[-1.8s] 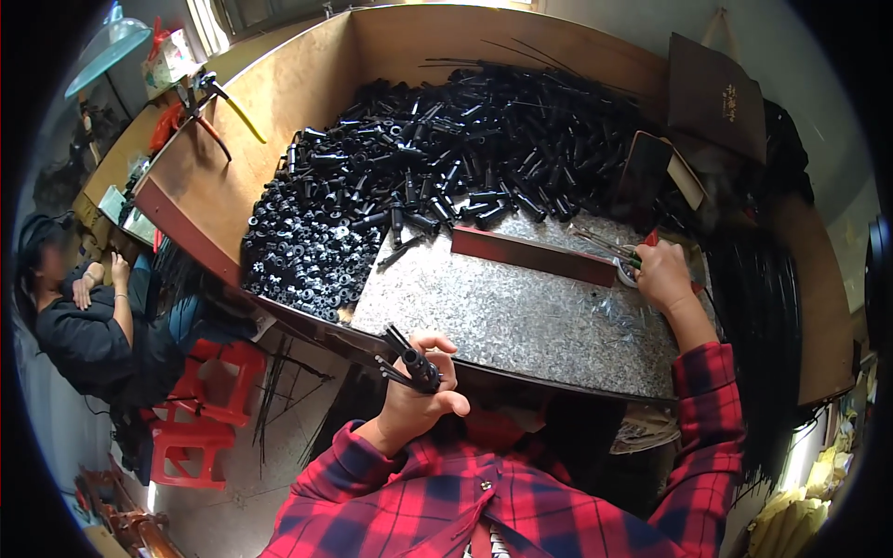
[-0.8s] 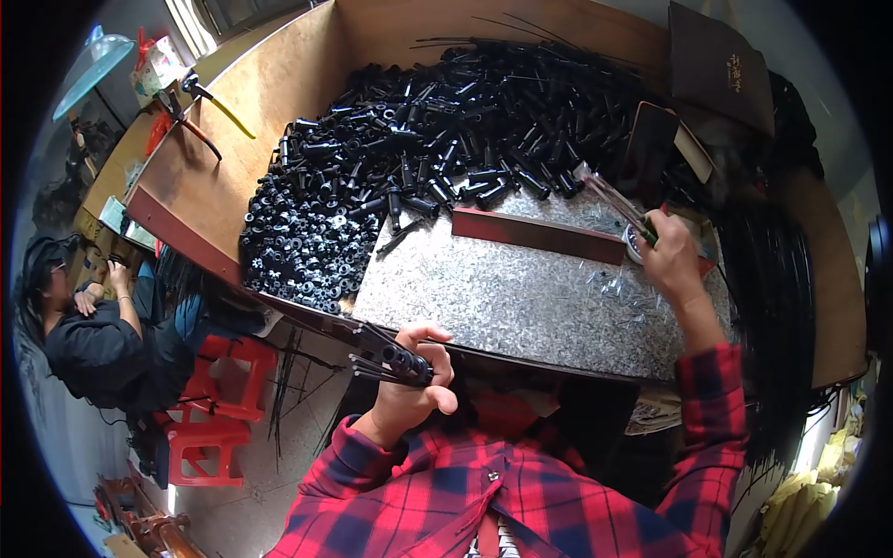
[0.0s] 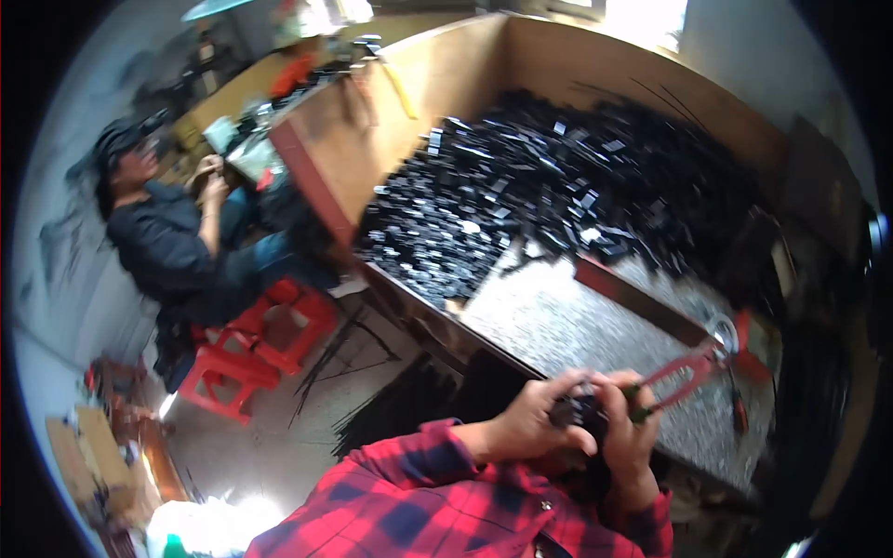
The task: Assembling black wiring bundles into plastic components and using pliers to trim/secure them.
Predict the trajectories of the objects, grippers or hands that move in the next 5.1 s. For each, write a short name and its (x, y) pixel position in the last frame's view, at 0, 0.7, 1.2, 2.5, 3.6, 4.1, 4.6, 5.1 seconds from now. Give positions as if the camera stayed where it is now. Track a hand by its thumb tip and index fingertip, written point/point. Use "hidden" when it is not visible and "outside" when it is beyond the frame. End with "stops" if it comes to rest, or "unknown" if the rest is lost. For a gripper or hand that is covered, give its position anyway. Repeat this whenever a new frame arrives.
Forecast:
green-handled pliers: (673, 382) (650, 381) (635, 402) (623, 403) (592, 395) (566, 365) (559, 415) (569, 415)
bundle of thin black ribs: (578, 410) (568, 393) (560, 397) (556, 393) (525, 382) (458, 362) (473, 358) (491, 365)
left hand: (587, 450)/(594, 372) (587, 445)/(591, 358) (574, 451)/(582, 357) (569, 447)/(583, 356) (555, 434)/(564, 367) (480, 423)/(525, 338) (510, 420)/(529, 367) (537, 423)/(539, 371)
right hand: (603, 387)/(596, 389) (598, 391)/(594, 391) (569, 408)/(574, 403) (567, 408)/(571, 404) (538, 405)/(542, 403) (541, 421)/(550, 386) (585, 444)/(579, 390) (610, 438)/(597, 383)

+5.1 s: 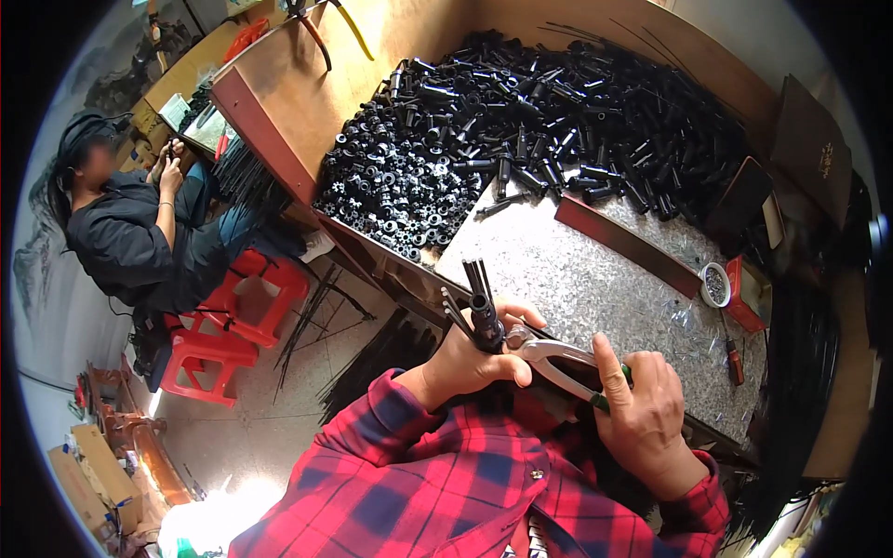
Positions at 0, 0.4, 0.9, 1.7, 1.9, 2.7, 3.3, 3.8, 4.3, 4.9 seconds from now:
green-handled pliers: (573, 371) (578, 378) (569, 388) (596, 356) (638, 333) stops
bundle of thin black ribs: (483, 318) (492, 327) (472, 323) (440, 291) (427, 288) (753, 423) (605, 380) (640, 376) (639, 369) (646, 350)
left hand: (538, 382)/(536, 322) (543, 390)/(541, 332) (526, 397)/(532, 333) (425, 312)/(502, 292) (329, 245)/(437, 244) (578, 407)/(586, 432) (664, 342)/(679, 278) (693, 359)/(692, 341) (696, 337)/(698, 324) (433, 253)/(436, 241)
right hand: (614, 395)/(602, 335) (613, 404)/(604, 345) (613, 415)/(610, 352) (619, 402)/(624, 344) (648, 365)/(670, 322) (747, 423)/(733, 409) (555, 412)/(568, 399) (643, 373)/(657, 359) (653, 348)/(662, 338) (664, 331)/(676, 314)

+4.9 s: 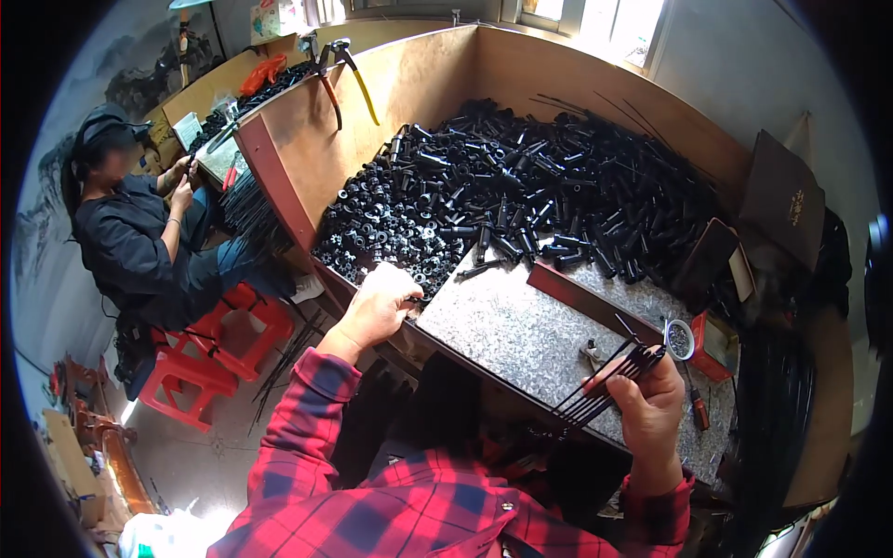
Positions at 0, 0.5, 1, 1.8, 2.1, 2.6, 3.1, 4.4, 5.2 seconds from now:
bundle of thin black ribs: (597, 395) (600, 397) (597, 398) (566, 384) (567, 382) (578, 382) (580, 386) (576, 394) (573, 406)
small black plastic cap: hidden hidden (442, 245) (569, 294) (573, 296) (585, 314) (589, 327) (584, 332) (581, 353)
left hand: (415, 307)/(420, 297) (423, 304)/(418, 297) (436, 256)/(436, 239) (558, 307)/(574, 276) (558, 305)/(576, 279) (571, 322)/(594, 297) (578, 344)/(597, 314) (571, 346)/(587, 324) (568, 366)/(585, 344)
right hand: (613, 378)/(625, 363) (621, 377)/(621, 354) (600, 388)/(608, 373) (569, 362)/(573, 351) (570, 361)/(576, 349) (576, 363)/(582, 351) (573, 368)/(573, 351) (581, 362)/(567, 368) (563, 379)/(553, 380)

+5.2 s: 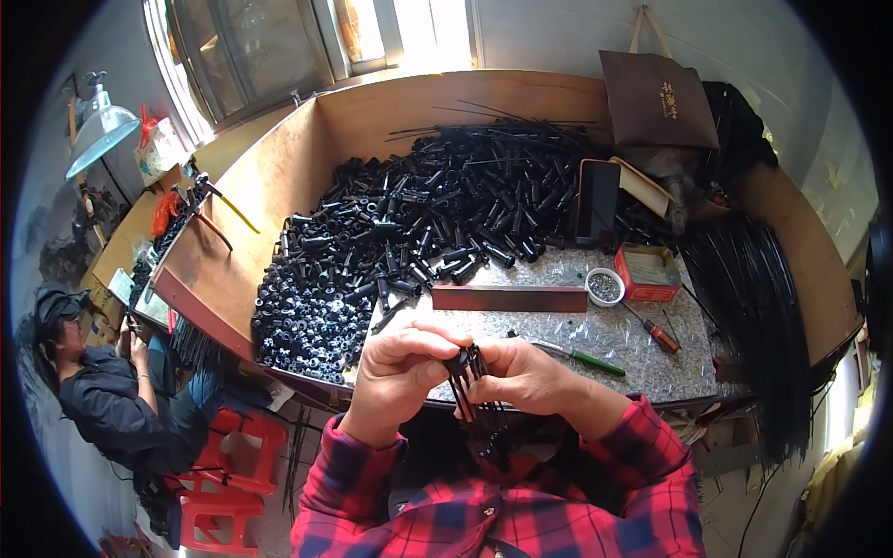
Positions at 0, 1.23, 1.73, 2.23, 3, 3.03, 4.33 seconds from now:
green-handled pliers: (569, 360) (569, 360) (569, 360) (556, 356) (568, 355) (566, 352) (535, 409)
bundle of thin black ribs: (477, 402) (448, 379) (423, 391) (522, 460) (441, 407) (442, 409) (441, 423)
small black plastic cap: (462, 354) (439, 369) (418, 383) (426, 391) (439, 401) (440, 403) (434, 420)
left hand: (444, 372)/(449, 348) (444, 383)/(446, 350) (441, 374)/(420, 370) (529, 460)/(515, 449) (455, 396)/(446, 389) (455, 399)/(447, 393) (481, 444)/(458, 408)
right hand: (465, 382)/(459, 386) (446, 386)/(467, 386) (439, 403)/(446, 393) (570, 374)/(580, 370) (593, 375)/(598, 365) (590, 373)/(595, 364) (557, 409)/(571, 403)

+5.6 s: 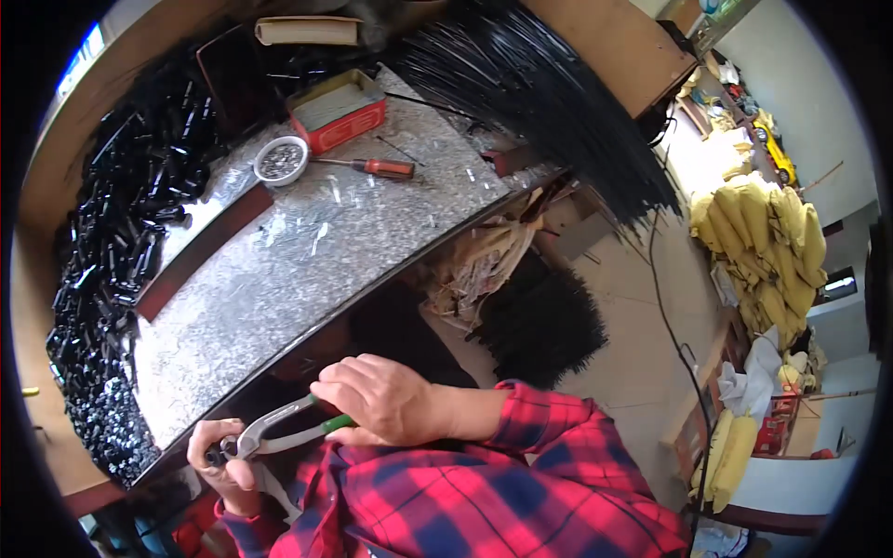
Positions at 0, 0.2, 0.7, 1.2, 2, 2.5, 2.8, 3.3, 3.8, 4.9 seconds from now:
green-handled pliers: (310, 418) (323, 445) (295, 407) (286, 423) (284, 398) (257, 254) (275, 154) (267, 163) (219, 462) (213, 473)
bundle of thin black ribs: (225, 452) (260, 455) (260, 442) (241, 445) (249, 435) (240, 445) (242, 455) (238, 450) (251, 439) (250, 450)
small black plastic cap: (215, 455) (252, 455) (255, 442) (238, 444) (246, 435) (236, 442) (238, 453) (233, 448) (248, 436) (247, 449)
left hand: (236, 443)/(232, 433) (295, 468)/(272, 434) (308, 466)/(262, 407) (277, 465)/(250, 411) (298, 438)/(233, 394) (287, 442)/(220, 395) (292, 461)/(220, 402) (286, 454)/(216, 399) (291, 433)/(229, 383) (302, 454)/(228, 395)
right hand: (336, 437)/(325, 389) (385, 437)/(383, 434) (370, 370)/(294, 357) (362, 398)/(308, 398) (335, 377)/(316, 359) (300, 232)/(291, 221) (314, 143)/(315, 133) (305, 145)/(301, 138) (265, 419)/(246, 411) (259, 444)/(243, 434)

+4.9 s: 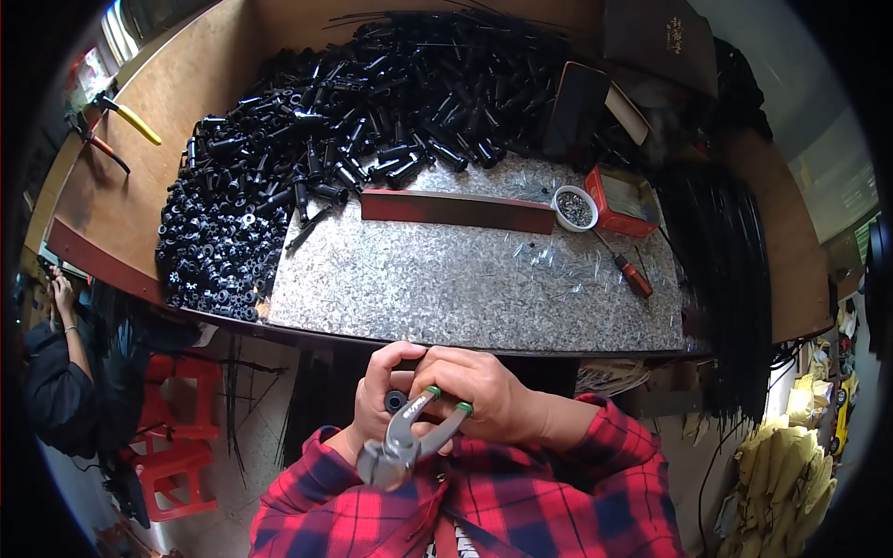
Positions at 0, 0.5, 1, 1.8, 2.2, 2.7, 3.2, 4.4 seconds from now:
green-handled pliers: (427, 423) (457, 435) (441, 461) (405, 434) (364, 322) (439, 386) (438, 384) (449, 403)
bundle of thin black ribs: (398, 405) (402, 406) (393, 409) (354, 405) (331, 400) (305, 383) (342, 391) (356, 398)
small black plastic cap: (395, 402) (400, 403) (391, 406) (350, 402) (328, 398) (300, 380) (337, 389) (352, 395)
left hand: (454, 438)/(413, 347) (453, 430)/(415, 345) (446, 444)/(409, 349) (413, 453)/(367, 344) (374, 453)/(345, 334) (355, 415)/(325, 325) (401, 419)/(360, 339) (424, 418)/(380, 357)
right hand: (422, 408)/(422, 393) (416, 413)/(417, 396) (409, 423)/(407, 400) (361, 413)/(373, 391) (357, 401)/(379, 370) (480, 394)/(429, 354) (487, 380)/(430, 355) (498, 405)/(444, 373)

